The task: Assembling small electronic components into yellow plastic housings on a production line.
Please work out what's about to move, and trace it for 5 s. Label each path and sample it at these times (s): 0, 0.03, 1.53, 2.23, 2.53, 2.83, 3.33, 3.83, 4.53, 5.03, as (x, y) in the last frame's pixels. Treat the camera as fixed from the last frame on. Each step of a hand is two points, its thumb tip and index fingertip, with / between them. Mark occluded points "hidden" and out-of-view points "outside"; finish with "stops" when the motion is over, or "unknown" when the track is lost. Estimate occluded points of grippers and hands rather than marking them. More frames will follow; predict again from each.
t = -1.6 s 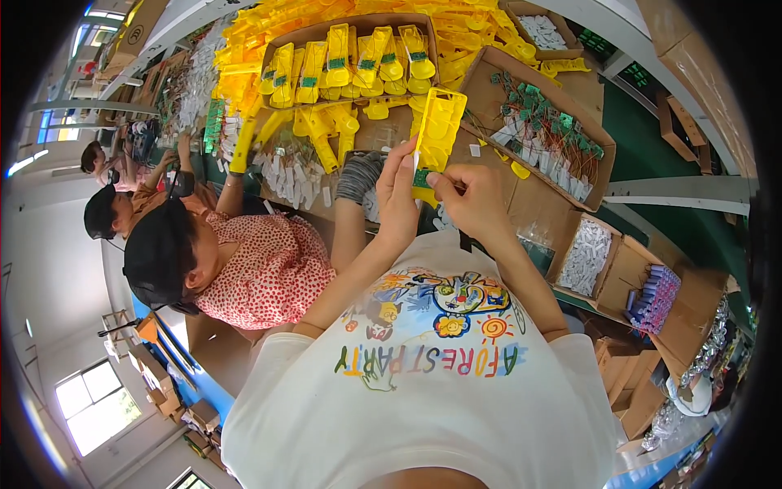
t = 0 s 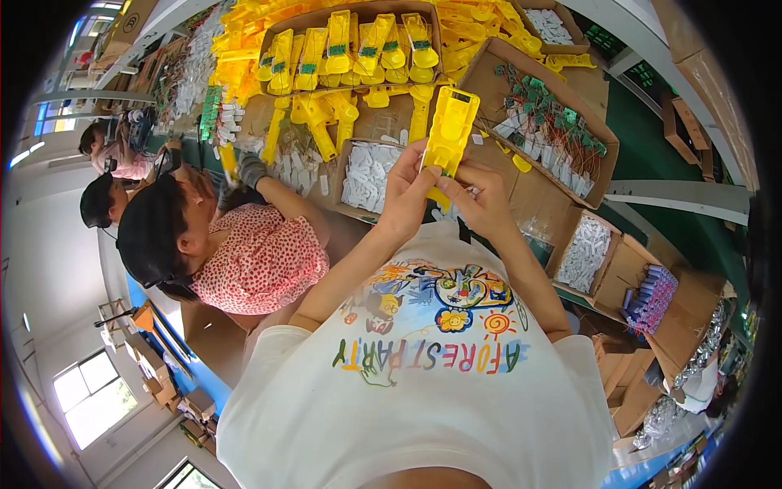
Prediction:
yellow plastic housing: (447, 142) (448, 141) (455, 152) (386, 41) (399, 31) stops
green circuit board with wires: (435, 175) (436, 174) hidden hidden (399, 34) stops
yellow plastic housing: (419, 114) (419, 114) (419, 114) (419, 114) (424, 112) (444, 155) (392, 173) (423, 184) (405, 177) (394, 124)
small white plastic cover: hidden hidden hidden hidden hidden hidden hidden (435, 186) (405, 183) (406, 157)
left hand: (437, 165)/(448, 144) (436, 163)/(447, 142) (450, 186)/(447, 156) (392, 71)/(365, 51) (414, 155)/(415, 130) (432, 184)/(438, 157) (417, 181)/(410, 172) (431, 167)/(439, 190) (404, 165)/(428, 174) (438, 159)/(418, 136)
right hand: (440, 183)/(438, 172) (440, 181)/(437, 170) (479, 94)/(482, 91) (453, 77)/(456, 87) (429, 128)/(435, 131) (471, 166)/(465, 189) (470, 165)/(461, 155) (452, 198)/(445, 188) (471, 124)/(467, 114) (487, 107)/(477, 108)

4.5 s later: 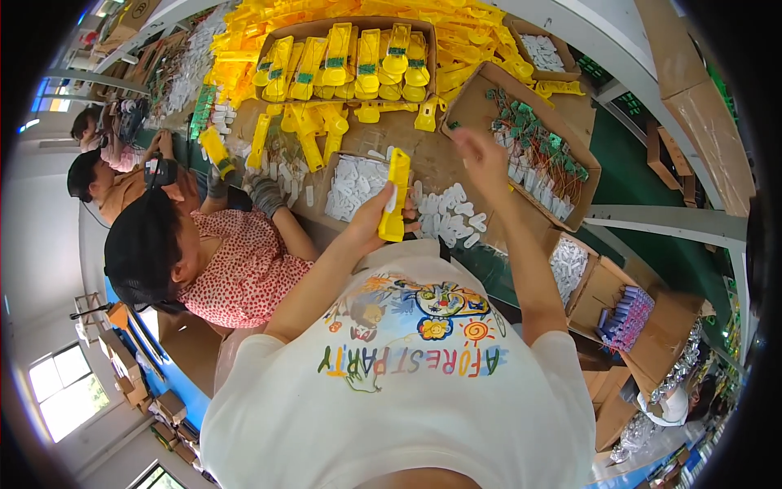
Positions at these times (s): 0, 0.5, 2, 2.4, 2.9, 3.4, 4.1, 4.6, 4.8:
yellow plastic housing: (395, 194) (392, 142) (427, 159) (431, 161) (437, 163) (424, 158) (437, 166) (416, 158) (408, 157)
green circuit board with wires: (453, 125) (465, 139) (428, 182) (422, 192) (423, 198) (416, 188) (428, 191) (411, 183) (405, 178)
small white plastic cover: (391, 199) (396, 174) hidden hidden hidden hidden hidden (398, 167) (392, 169)
left hand: (392, 182)/(415, 192) (427, 179)/(410, 155) (402, 164)/(438, 159) (408, 168)/(438, 153) (414, 180)/(422, 159) (415, 185)/(428, 162) (414, 176)/(436, 163) (400, 164)/(419, 161) (415, 178)/(420, 168)
right hand: (461, 147)/(458, 137) (479, 132)/(469, 133) (431, 190)/(440, 202) (426, 200)/(437, 211) (424, 207)/(432, 224) (417, 196)/(414, 188) (431, 193)/(425, 189) (527, 177)/(474, 158) (539, 189)/(496, 160)

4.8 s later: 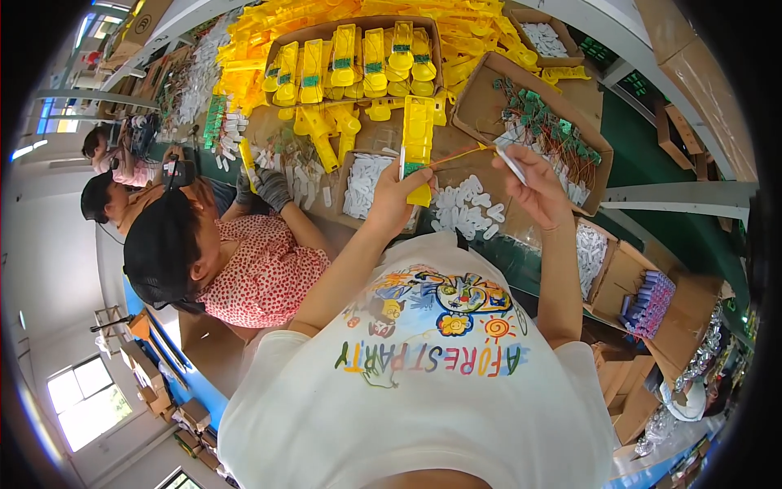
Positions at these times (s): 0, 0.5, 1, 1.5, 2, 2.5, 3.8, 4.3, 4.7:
yellow plastic housing: (417, 149) (433, 146) (465, 182) (363, 59) (367, 29) stops
green circuit board with wires: (415, 170) (396, 132) (380, 102) (368, 80) (366, 30) stops
yellow plastic housing: hidden (436, 102) (436, 102) (436, 102) (439, 114) (397, 177) (430, 180) (396, 174) (434, 109)
green circuit board with wires: hidden hidden hidden hidden hidden hidden hidden (532, 115) (501, 141)
small white plastic cover: (402, 163) (420, 180) (454, 203) (358, 78) hidden hidden hidden hidden hidden
small white plastic cover: hidden hidden hidden hidden hidden hidden (432, 200) (387, 186) (433, 149)
left hand: (425, 169)/(430, 160) (443, 182)/(438, 160) (464, 210)/(457, 194) (381, 81)/(362, 74) (414, 183)/(413, 167) (418, 183)/(416, 182) (422, 174)/(445, 186) (381, 168)/(414, 167) (465, 153)/(449, 134)
right hand: (548, 168)/(503, 144) (485, 127)/(471, 117) (484, 112)/(484, 107) (450, 100)/(444, 107) (434, 129)/(451, 127) (472, 198)/(475, 193) (438, 193)/(437, 185) (534, 118)/(536, 109) (511, 139)/(505, 132)

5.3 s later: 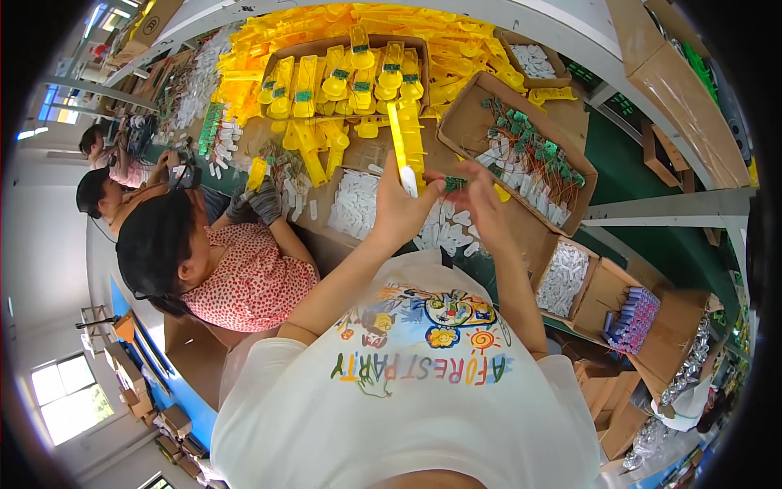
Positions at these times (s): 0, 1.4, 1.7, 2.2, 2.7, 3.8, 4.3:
yellow plastic housing: (406, 147) (429, 156) (440, 160) (435, 161) (432, 164) (443, 170) (460, 175)
green circuit board with wires: (455, 185) (435, 189) (429, 193) (424, 197) (427, 195) (429, 199) (441, 209)
small white plastic cover: (408, 181) hidden (418, 186) (414, 182) (410, 182) (420, 187) (434, 197)
left hand: (441, 186)/(423, 161) (399, 166)/(437, 158) (412, 172)/(446, 162) (404, 175)/(424, 162) (421, 193)/(427, 163) (424, 202)/(431, 172) (438, 215)/(447, 174)
right hand: (456, 189)/(455, 172) (441, 196)/(452, 206) (428, 203)/(439, 209) (429, 202)/(436, 216) (430, 201)/(436, 202) (433, 203)/(426, 195) (440, 205)/(436, 200)

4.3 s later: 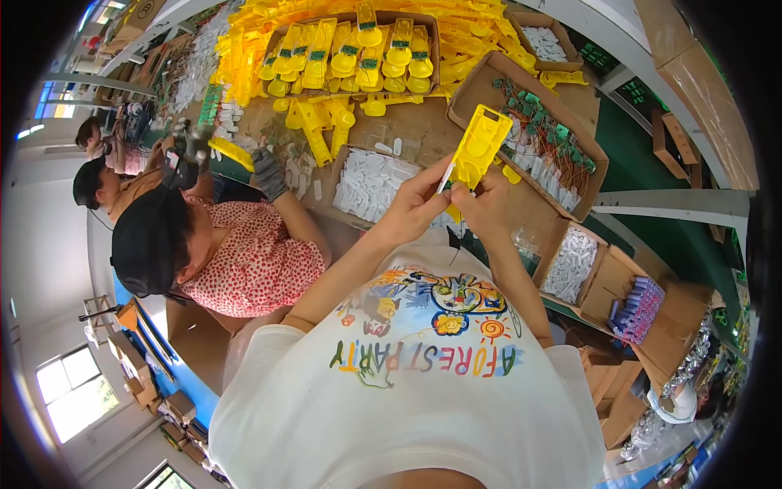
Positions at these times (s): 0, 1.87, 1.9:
yellow plastic housing: (474, 155) (428, 144) (428, 144)
small white plastic cover: (446, 177) (418, 171) (418, 171)
left hand: (450, 196)/(460, 154) (431, 177)/(426, 157) (431, 176)/(425, 155)
right hand: (452, 185)/(449, 180) (455, 106)/(441, 97) (454, 106)/(439, 98)

